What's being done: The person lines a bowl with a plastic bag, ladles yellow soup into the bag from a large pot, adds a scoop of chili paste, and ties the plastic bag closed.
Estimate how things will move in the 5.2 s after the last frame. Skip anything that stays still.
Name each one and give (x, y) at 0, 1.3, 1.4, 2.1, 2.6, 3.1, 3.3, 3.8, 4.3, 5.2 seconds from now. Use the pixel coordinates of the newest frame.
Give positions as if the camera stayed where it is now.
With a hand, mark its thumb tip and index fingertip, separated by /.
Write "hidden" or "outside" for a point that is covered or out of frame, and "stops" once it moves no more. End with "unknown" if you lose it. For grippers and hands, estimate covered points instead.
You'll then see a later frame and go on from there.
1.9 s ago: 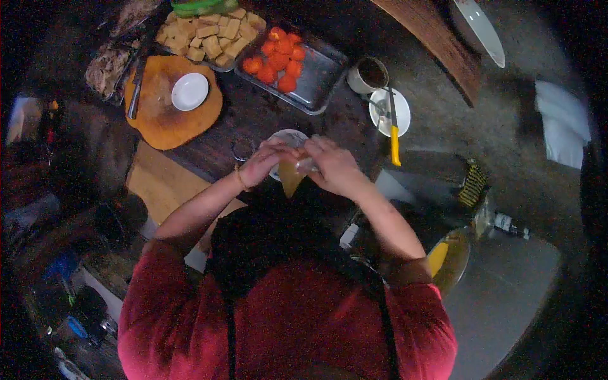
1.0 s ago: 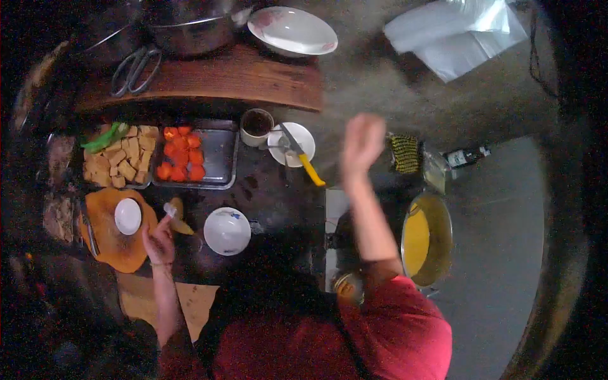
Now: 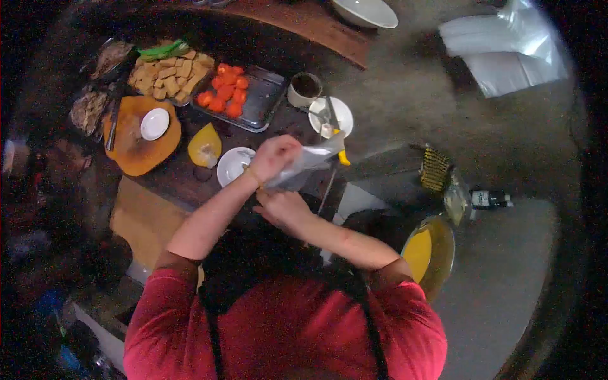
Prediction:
white bowl with blue pattern: (237, 168) (237, 168) (237, 168) (237, 168) (316, 143) (294, 139) (304, 129) (271, 124) (299, 138) (308, 168)
clear plastic bag: (306, 161) (249, 136) (258, 136) (213, 103) (259, 135) (298, 116) (310, 125) (274, 122) (297, 136) (317, 173)
left hand: (297, 150)/(298, 142) (240, 107)/(238, 113) (247, 112)/(246, 114) (188, 113)/(191, 89) (246, 143)/(253, 110) (292, 171)/(319, 153) (294, 174)/(295, 164) (257, 133)/(260, 128) (282, 152)/(289, 143) (322, 161)/(318, 155)
right hand: (264, 206)/(268, 196) (240, 114)/(247, 111) (239, 120)/(248, 114) (256, 140)/(268, 135) (324, 160)/(342, 146) (313, 156)/(320, 142) (311, 149)/(313, 144) (284, 144)/(311, 132) (271, 153)/(286, 141) (429, 219)/(434, 217)

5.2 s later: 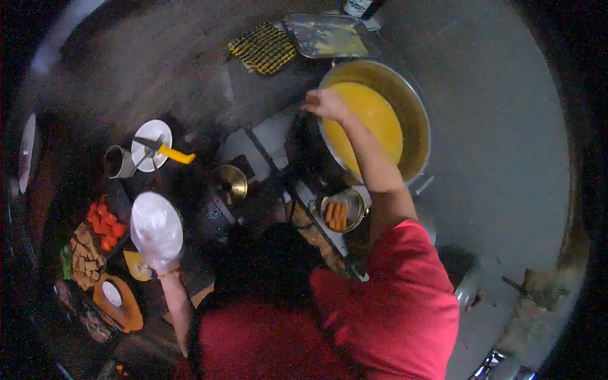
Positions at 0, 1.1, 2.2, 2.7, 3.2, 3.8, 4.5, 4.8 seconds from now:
white bowl with blue pattern: (157, 228) (235, 134) (329, 106) (374, 108) (360, 84) (350, 104) (375, 89) (349, 91)
clear plastic bag: (157, 231) (215, 140) (302, 103) (357, 104) (338, 82) (333, 103) (357, 86) (330, 90)
long-handled metal ladle: (323, 104) (408, 120) (437, 159) (462, 166) (413, 142) (454, 154) (448, 152) (415, 153)
left hand: (142, 230)/(147, 217) (195, 129)/(202, 129) (292, 83)/(287, 94) (354, 87)/(346, 99) (324, 63)/(317, 71) (324, 87)/(316, 94) (344, 73)/(339, 77) (315, 73)/(313, 78)
right hand: (303, 102)/(308, 91) (454, 104)/(449, 110) (509, 210)/(495, 217) (532, 286)/(519, 284) (462, 162)/(455, 171) (530, 246)/(517, 250) (508, 211)/(495, 212) (491, 178)/(479, 189)

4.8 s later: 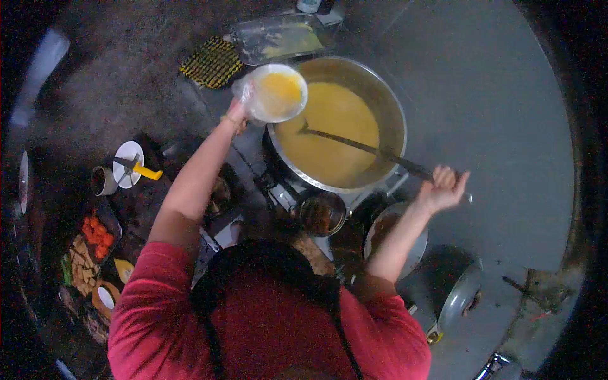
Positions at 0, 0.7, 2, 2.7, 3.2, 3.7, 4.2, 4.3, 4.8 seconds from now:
white bowl with blue pattern: (277, 93) hidden (116, 243) (110, 223) (92, 221) (109, 238) (130, 257) (128, 259) (149, 248)
clear plastic bag: (272, 94) hidden (118, 243) (112, 224) (94, 222) (106, 249) (124, 258) stops
long-handled metal ladle: (371, 150) (423, 143) (262, 127) stops
small metal spoon: hidden hidden (111, 174) hidden hidden (130, 169) stops
right hand: (467, 173)/(451, 188) (529, 281)/(508, 288) (92, 187)/(92, 179) (107, 165)/(107, 163) (87, 187)/(84, 184) (86, 236)/(90, 236) (109, 245)/(112, 242) (115, 247)/(118, 243) (110, 241)/(115, 239)

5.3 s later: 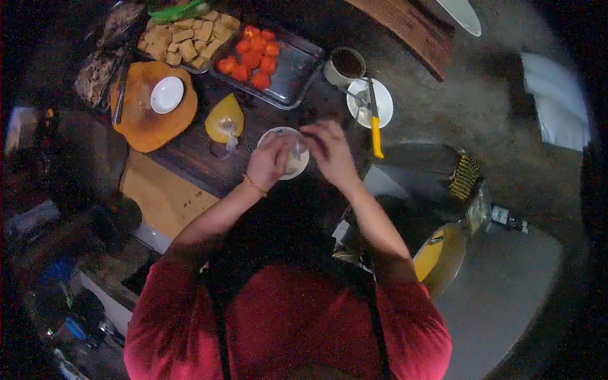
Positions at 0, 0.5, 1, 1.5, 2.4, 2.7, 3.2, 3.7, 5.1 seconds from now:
clear plastic bag: (293, 154) (270, 149) (272, 152) (279, 143) (276, 149) (271, 158) (271, 156) (276, 153) (197, 136)
left hand: (287, 147)/(289, 135) (263, 149)/(258, 123) (293, 152)/(294, 136) (280, 158)/(286, 151) (261, 147)/(268, 144) (268, 153)/(276, 149) (273, 151)/(281, 154) (277, 153)/(281, 152) (193, 130)/(195, 127)
right hand: (307, 144)/(310, 130) (273, 161)/(266, 143) (277, 155)/(274, 149) (302, 142)/(299, 147) (276, 155)/(270, 160) (284, 157)/(287, 153) (286, 157)/(288, 146) (287, 160)/(293, 157) (540, 114)/(543, 116)

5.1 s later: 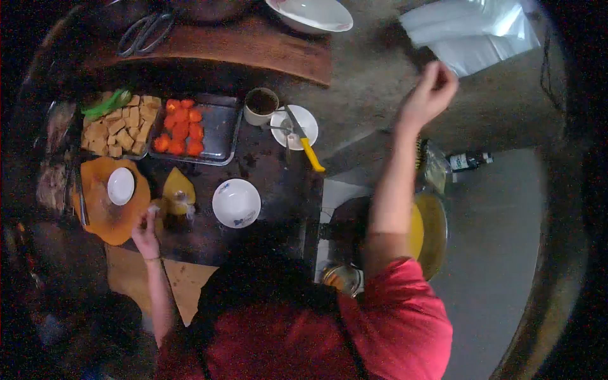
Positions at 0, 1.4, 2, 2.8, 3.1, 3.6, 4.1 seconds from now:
clear plastic bag: hidden (272, 172) (240, 203) (208, 209) (202, 204) (226, 197) (227, 169)
left hand: (154, 211)/(155, 208) (264, 169)/(259, 156) (200, 173)/(204, 172) (187, 187)/(190, 185) (179, 176)/(183, 172) (222, 184)/(220, 183) (207, 163)/(203, 158)
right hand: (429, 62)/(435, 61) (254, 236)/(254, 223) (276, 197)/(267, 193) (253, 176)/(240, 182) (229, 198)/(223, 196) (225, 189)/(226, 185) (232, 156)/(237, 153)

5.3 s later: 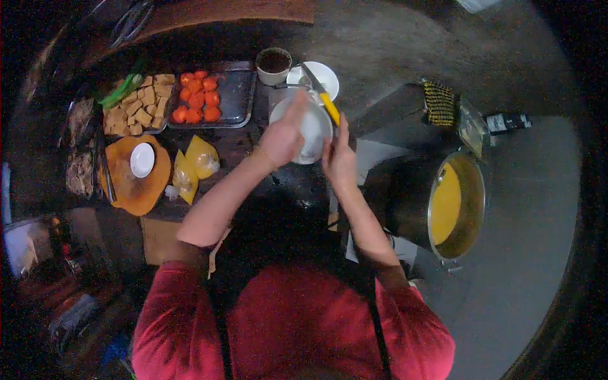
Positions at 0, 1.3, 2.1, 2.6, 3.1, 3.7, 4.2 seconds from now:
white bowl with blue pattern: (304, 131) (278, 122) hidden hidden hidden hidden (457, 165)
clear plastic bag: (295, 114) (280, 119) hidden hidden hidden hidden (436, 150)
long-handled metal ladle: (442, 174) (442, 174) (442, 174) (458, 186) (487, 253) (492, 247) (495, 243)
left hand: (296, 135)/(300, 95) (264, 132)/(270, 123) unknown
right hand: (332, 138)/(347, 117) (253, 152)/(266, 141) (443, 154)/(463, 147) (460, 161)/(459, 166) (511, 283)/(507, 282) (517, 272)/(510, 277) (510, 261)/(502, 264)

